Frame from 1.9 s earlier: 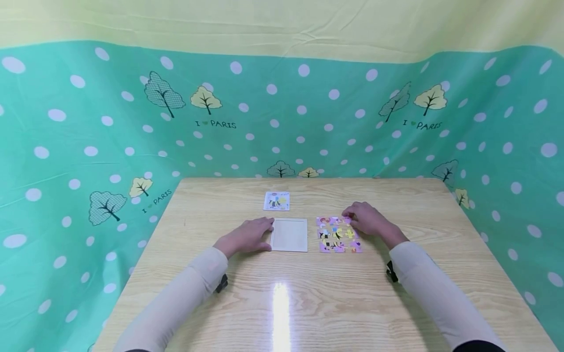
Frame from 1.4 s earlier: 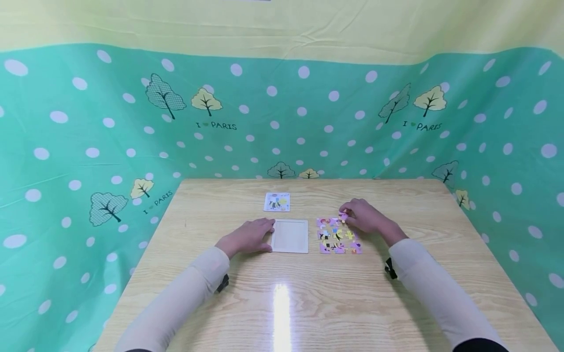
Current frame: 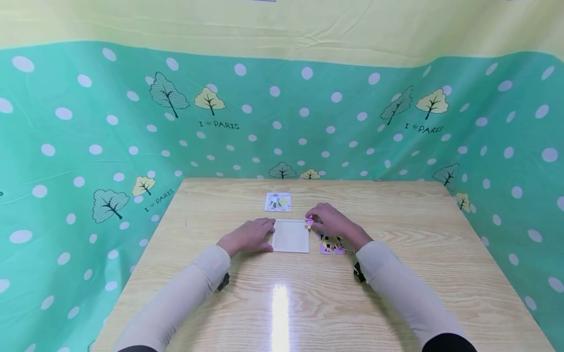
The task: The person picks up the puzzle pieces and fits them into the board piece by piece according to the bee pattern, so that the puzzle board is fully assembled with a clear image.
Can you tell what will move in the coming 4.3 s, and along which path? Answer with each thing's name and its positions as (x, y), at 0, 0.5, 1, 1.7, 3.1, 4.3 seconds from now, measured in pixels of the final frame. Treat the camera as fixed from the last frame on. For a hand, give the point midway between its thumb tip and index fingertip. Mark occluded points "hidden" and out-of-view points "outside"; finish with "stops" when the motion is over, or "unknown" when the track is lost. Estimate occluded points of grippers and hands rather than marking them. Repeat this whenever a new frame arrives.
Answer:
right hand: (305, 223) (296, 229) (297, 229) (296, 230) (302, 223) (331, 225)

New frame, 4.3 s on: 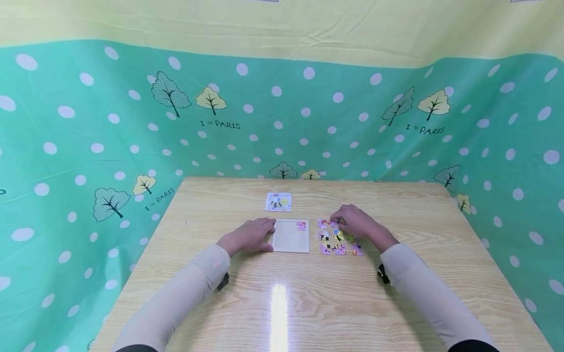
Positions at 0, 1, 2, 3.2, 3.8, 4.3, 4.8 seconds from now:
pink edge puzzle piece: (335, 222) (330, 220) (299, 225) (290, 226) stops
right hand: (331, 225) (328, 221) (297, 226) (289, 228) (289, 229) (293, 227) (294, 230)

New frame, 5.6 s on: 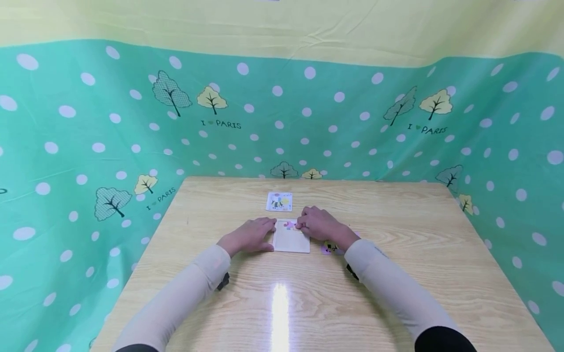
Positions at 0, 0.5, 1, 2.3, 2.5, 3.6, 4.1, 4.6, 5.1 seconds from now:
pink corner puzzle piece with red spot: hidden hidden hidden (320, 223) (314, 219) (279, 225) stops
right hand: (295, 231) (301, 222) (314, 220) (320, 226) (311, 221) (277, 226) stops

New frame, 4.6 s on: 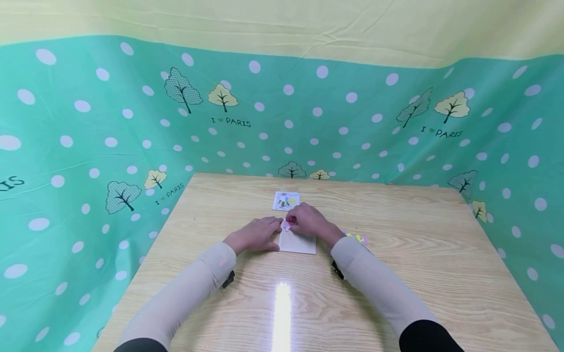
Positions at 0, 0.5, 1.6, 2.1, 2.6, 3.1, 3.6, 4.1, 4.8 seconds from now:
puzzle piece with bee tail: (332, 239) (332, 239) (332, 239) (332, 239) (332, 239) (332, 239) (331, 238) (332, 239) (321, 231)
right hand: (285, 226) (285, 227) (285, 225) (296, 222) (309, 228) (322, 234) (329, 240) (328, 240) (318, 231)

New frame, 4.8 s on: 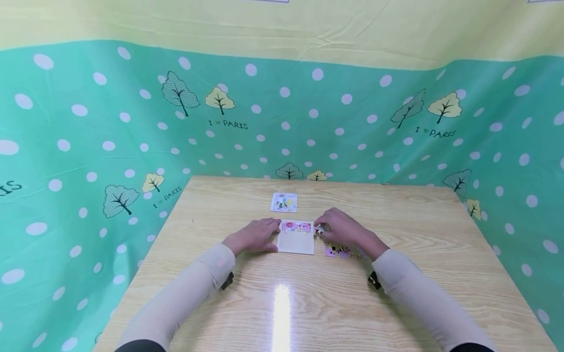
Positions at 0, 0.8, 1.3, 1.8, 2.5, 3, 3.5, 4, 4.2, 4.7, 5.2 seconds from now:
puzzle piece with bee tail: (319, 231) (294, 234) (288, 236) stops
right hand: (315, 232) (292, 234) (284, 237) (283, 237) (282, 238) (287, 230) (309, 226) (330, 230) (336, 232) (344, 238) (345, 239)

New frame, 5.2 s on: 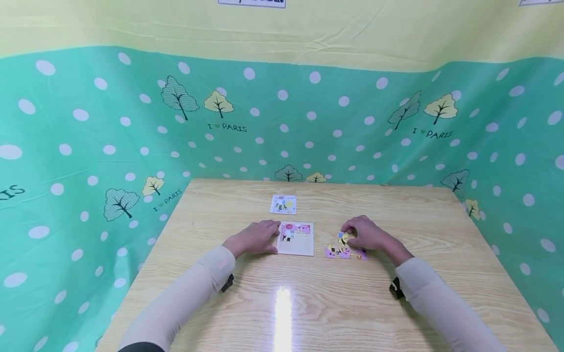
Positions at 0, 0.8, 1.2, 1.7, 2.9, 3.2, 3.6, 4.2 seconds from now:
puzzle piece with yellow bee body and blue wing: (345, 238) (334, 235) (320, 236) (308, 236) (296, 237) stops
right hand: (344, 240) (335, 238) (320, 237) (308, 237) (294, 238) stops

